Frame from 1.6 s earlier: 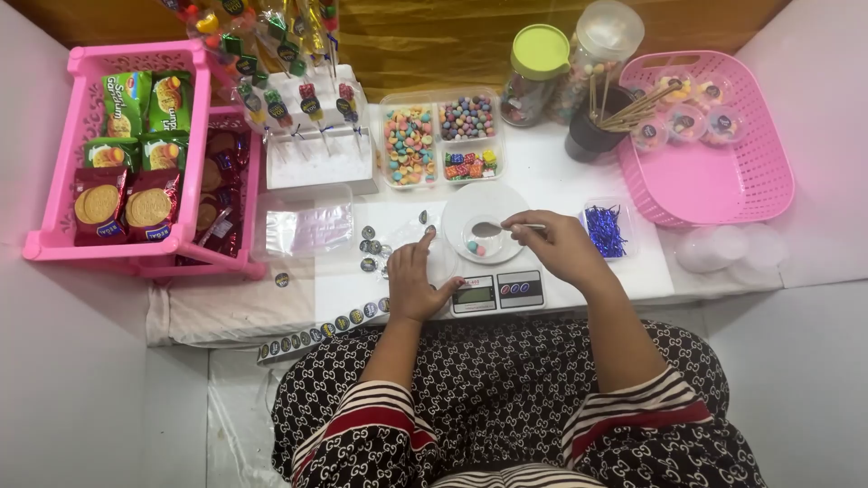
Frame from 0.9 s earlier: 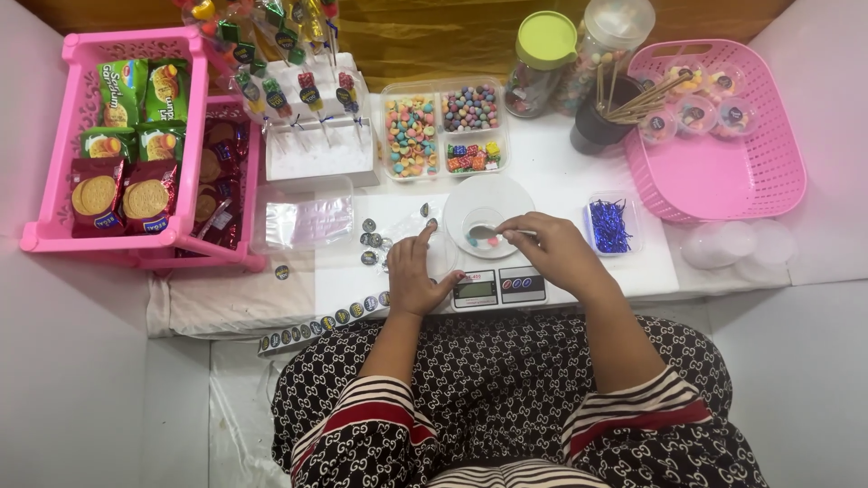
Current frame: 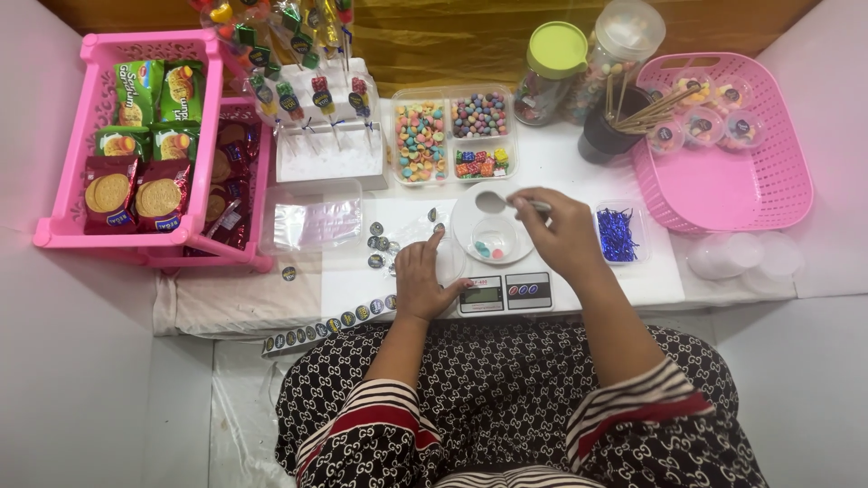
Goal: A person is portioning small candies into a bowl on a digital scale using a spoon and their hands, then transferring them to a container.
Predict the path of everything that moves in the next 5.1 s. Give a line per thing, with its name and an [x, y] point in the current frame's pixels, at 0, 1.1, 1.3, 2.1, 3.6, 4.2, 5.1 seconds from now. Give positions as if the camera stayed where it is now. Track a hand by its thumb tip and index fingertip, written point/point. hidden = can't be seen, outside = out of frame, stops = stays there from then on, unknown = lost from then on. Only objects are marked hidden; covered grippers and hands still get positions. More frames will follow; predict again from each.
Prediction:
small metal spoon: [510, 203] [446, 155] [448, 151] [482, 160] [516, 228] [514, 225] [513, 234]
right hand: [516, 200]/[513, 198] [451, 146]/[441, 150] [459, 144]/[448, 146] [505, 150]/[490, 153] [524, 232]/[518, 227] [520, 232]/[516, 227] [517, 229]/[514, 227]

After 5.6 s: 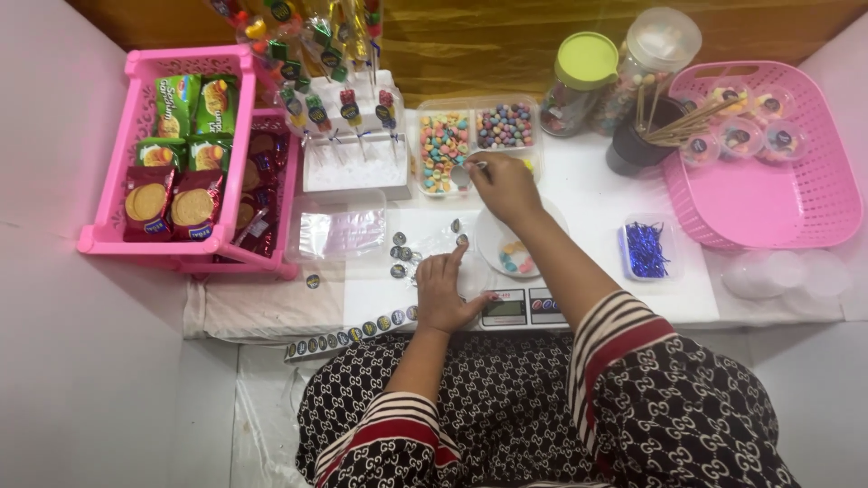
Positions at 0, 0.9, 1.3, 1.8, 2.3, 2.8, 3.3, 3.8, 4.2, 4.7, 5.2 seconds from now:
small metal spoon: [472, 169] [472, 166] [471, 167] [481, 166] [488, 166] [490, 167] [542, 201] [540, 242] [539, 250] [505, 188] [465, 162]
right hand: [472, 169]/[468, 163] [486, 157]/[475, 159] [479, 158]/[471, 160] [499, 154]/[490, 162] [509, 156]/[498, 162] [510, 159]/[498, 162] [567, 183]/[554, 188] [547, 245]/[541, 240] [543, 250]/[537, 246] [506, 187]/[505, 180] [471, 156]/[467, 156]

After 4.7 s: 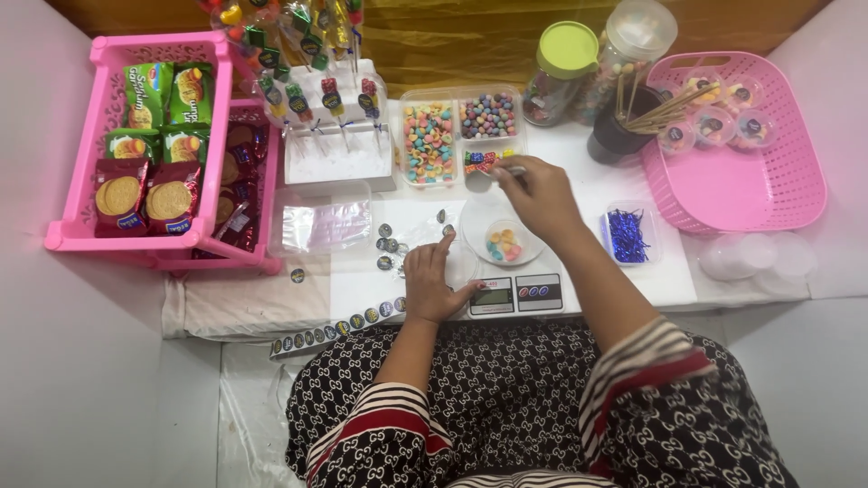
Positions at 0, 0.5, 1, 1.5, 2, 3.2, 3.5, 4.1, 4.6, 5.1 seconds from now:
small metal spoon: [495, 175] [454, 151] [459, 154] [471, 154] [509, 162] [531, 238] [533, 223] [524, 238] [528, 240] [497, 178]
right hand: [497, 174]/[495, 167] [460, 145]/[456, 145] [466, 146]/[458, 147] [489, 146]/[478, 150] [532, 152]/[518, 155] [540, 234]/[533, 232] [543, 230]/[535, 223] [529, 245]/[525, 242] [533, 245]/[529, 241] [503, 179]/[498, 174]

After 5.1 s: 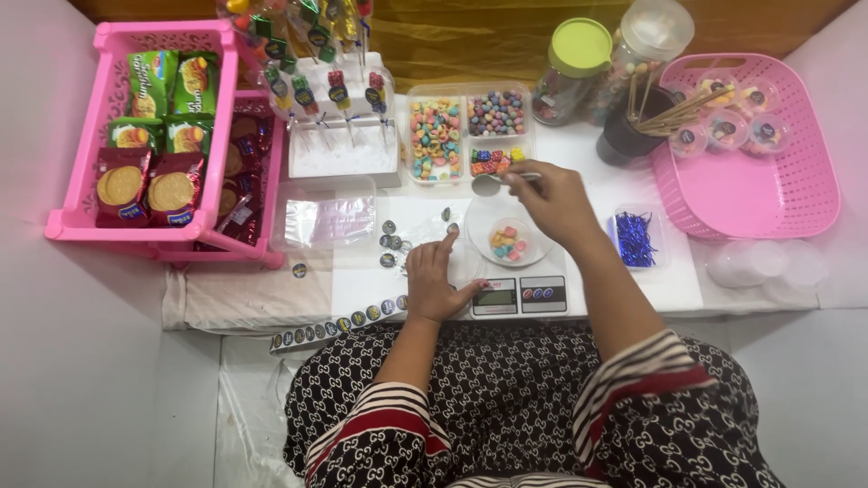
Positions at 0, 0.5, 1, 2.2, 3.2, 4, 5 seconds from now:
small metal spoon: [503, 180] [453, 154] [461, 149] [531, 177] [535, 239] [532, 228] [524, 249]
right hand: [509, 181]/[504, 176] [457, 147]/[454, 146] [476, 140]/[468, 141] [555, 166]/[544, 167] [549, 238]/[537, 233] [540, 233]/[533, 230] [530, 252]/[523, 249]

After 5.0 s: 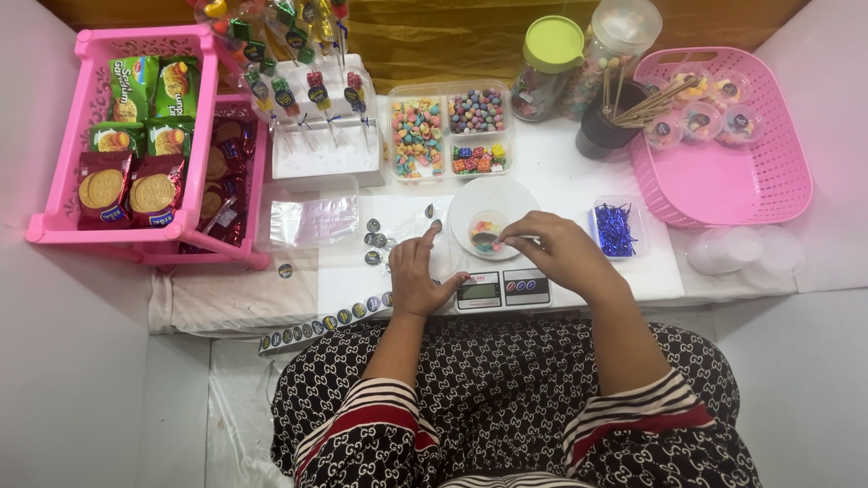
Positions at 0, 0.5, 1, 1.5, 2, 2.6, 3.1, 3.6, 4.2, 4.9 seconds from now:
small metal spoon: [503, 240] [502, 204] [438, 143] [430, 150] [445, 146] [511, 179] [507, 218] [509, 231] [514, 214] [505, 229]
right hand: [509, 243]/[502, 240] [507, 206]/[501, 202] [440, 148]/[440, 147] [439, 141]/[435, 143] [461, 138]/[454, 140] [535, 167]/[524, 170] [515, 223]/[509, 219] [518, 230]/[510, 229] [522, 218]/[516, 214] [512, 232]/[506, 230]

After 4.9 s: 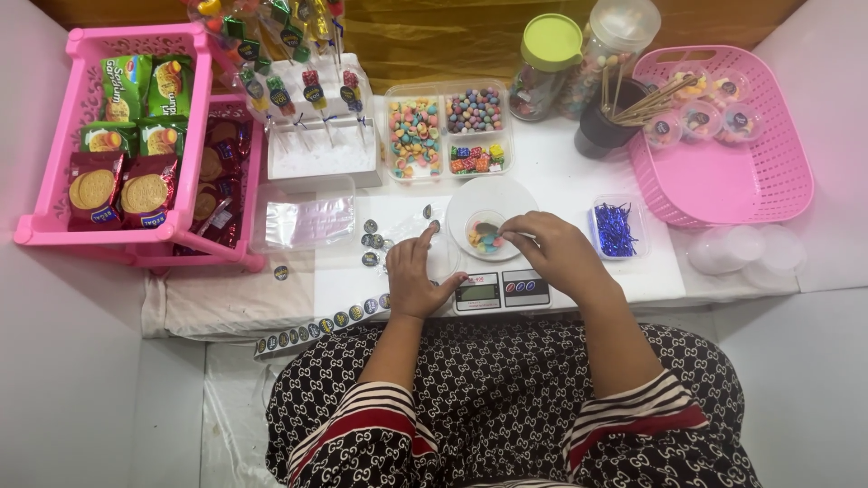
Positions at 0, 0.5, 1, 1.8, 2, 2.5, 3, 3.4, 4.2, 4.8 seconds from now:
small metal spoon: [503, 233] [503, 209] [436, 155] [439, 146] [445, 143] [485, 156] [516, 212] [505, 220] [496, 228] [507, 227]
right hand: [509, 236]/[504, 234] [513, 214]/[507, 211] [437, 148]/[434, 147] [454, 132]/[446, 142] [460, 132]/[453, 140] [509, 137]/[495, 146] [531, 200]/[521, 205] [514, 216]/[508, 214] [505, 234]/[500, 232] [515, 227]/[511, 226]

